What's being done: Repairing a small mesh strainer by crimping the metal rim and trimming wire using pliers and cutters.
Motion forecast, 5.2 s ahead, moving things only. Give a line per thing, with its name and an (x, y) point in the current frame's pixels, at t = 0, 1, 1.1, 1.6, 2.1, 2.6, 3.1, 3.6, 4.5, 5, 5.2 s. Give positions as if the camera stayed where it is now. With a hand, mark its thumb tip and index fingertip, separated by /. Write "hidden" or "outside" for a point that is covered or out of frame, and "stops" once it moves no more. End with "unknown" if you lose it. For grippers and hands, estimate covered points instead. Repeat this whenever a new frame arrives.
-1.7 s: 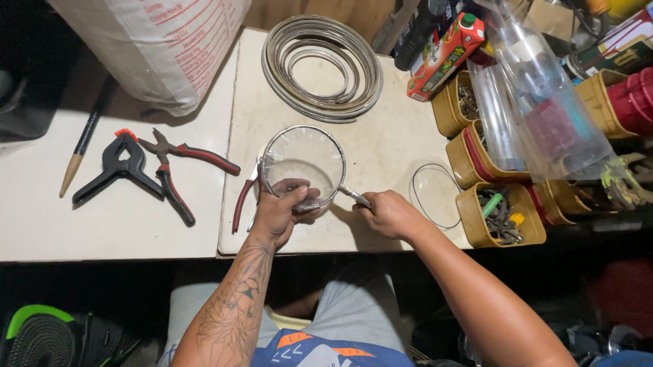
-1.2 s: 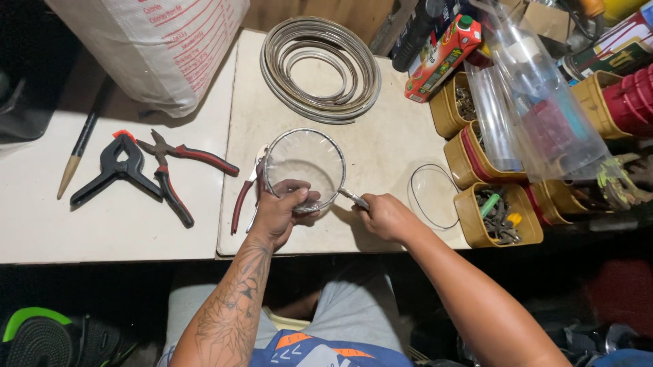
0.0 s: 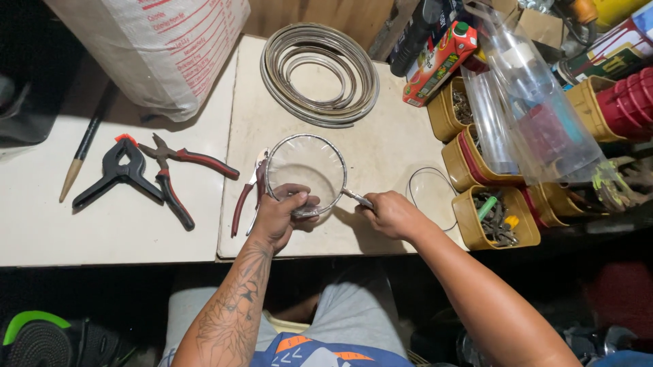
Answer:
small round mesh strainer: (305, 175) (307, 177) (308, 176) (308, 177) (308, 177) (308, 177) (299, 162) (296, 166) (300, 169) stops
right hand: (364, 211)/(366, 209) (365, 207)/(369, 207) (365, 208)/(369, 208) (363, 206)/(366, 207) (364, 206)/(367, 207) (365, 209)/(366, 208) (353, 206)/(356, 201) (353, 207)/(353, 203) (356, 206)/(358, 205) stops

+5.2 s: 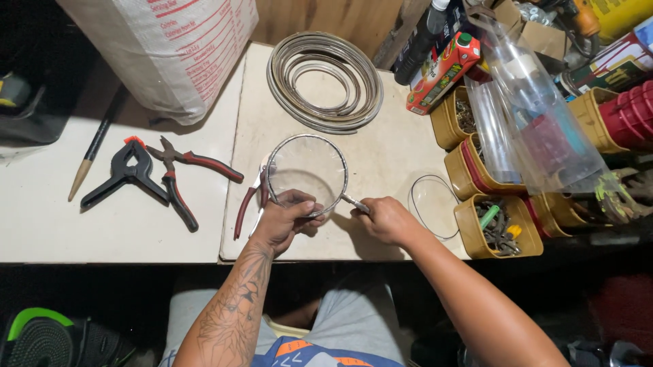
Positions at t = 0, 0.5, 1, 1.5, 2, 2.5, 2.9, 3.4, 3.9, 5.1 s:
small round mesh strainer: (307, 175) (306, 176) (310, 179) (307, 178) (310, 180) (311, 179) (296, 167) (299, 170) (301, 172) (306, 175)
silver locking pliers: (359, 205) (361, 201) (362, 205) (363, 203) (365, 202) (360, 203) (344, 202) (349, 200) (346, 201) (353, 202)
left hand: (314, 205)/(312, 201) (312, 204)/(310, 201) (316, 206)/(312, 203) (314, 206)/(311, 201) (315, 209)/(312, 204) (313, 205)/(311, 200) (302, 194)/(305, 189) (303, 198)/(308, 192) (304, 197)/(308, 193) (308, 200)/(313, 196)

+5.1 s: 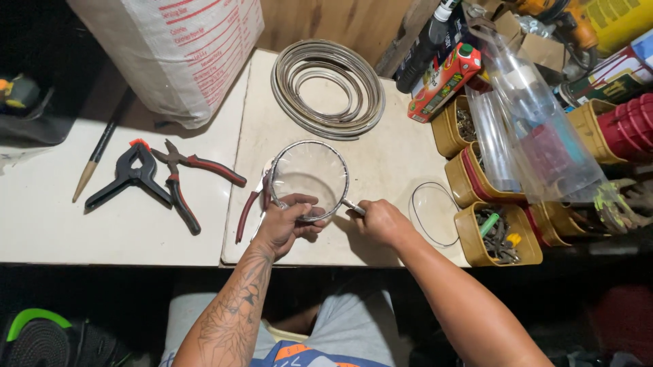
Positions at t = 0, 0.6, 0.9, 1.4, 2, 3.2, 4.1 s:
small round mesh strainer: (309, 180) (308, 181) (310, 182) (312, 185) (312, 184) (294, 171) (304, 195)
silver locking pliers: (355, 208) (362, 205) (362, 206) (359, 208) (365, 204) (340, 204) (398, 221)
left hand: (310, 206)/(315, 201) (307, 206)/(312, 202) (308, 207)/(313, 203) (310, 208)/(316, 204) (309, 209)/(315, 205) (306, 198)/(307, 197) (297, 225)/(271, 220)
right hand: (357, 218)/(358, 218) (360, 214)/(363, 214) (359, 214)/(364, 215) (357, 217)/(361, 219) (360, 212)/(367, 213) (340, 213)/(344, 210) (388, 199)/(380, 204)

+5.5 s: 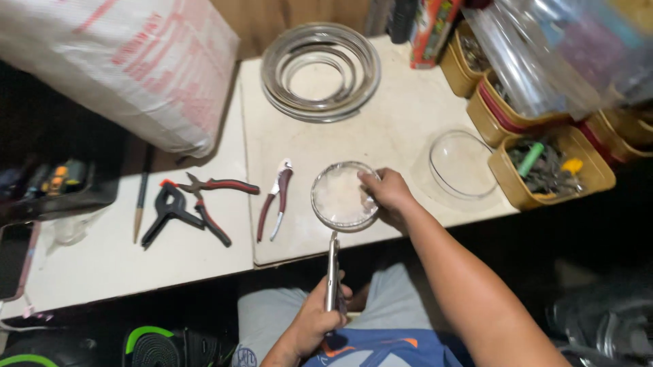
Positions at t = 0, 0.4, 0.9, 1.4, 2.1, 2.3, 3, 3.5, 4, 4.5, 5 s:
silver locking pliers: (334, 275) (344, 268) (342, 265) (339, 265) (345, 262) (343, 262) (340, 262) (347, 257) stops
left hand: (342, 322)/(345, 278) (354, 306)/(352, 267) (350, 297)/(351, 270) (349, 301)/(349, 277) (350, 297)/(353, 272) (353, 294)/(352, 270) (349, 295)/(348, 276) (351, 291)/(353, 279) (350, 290)/(357, 272) stops
right hand: (359, 173)/(365, 179) (364, 174)/(372, 183) (365, 173)/(370, 183) (377, 174)/(370, 185) (378, 184)/(373, 186) (377, 191)/(372, 188) (376, 192)/(370, 198) (377, 194)/(372, 199) (376, 196)/(371, 199) stops

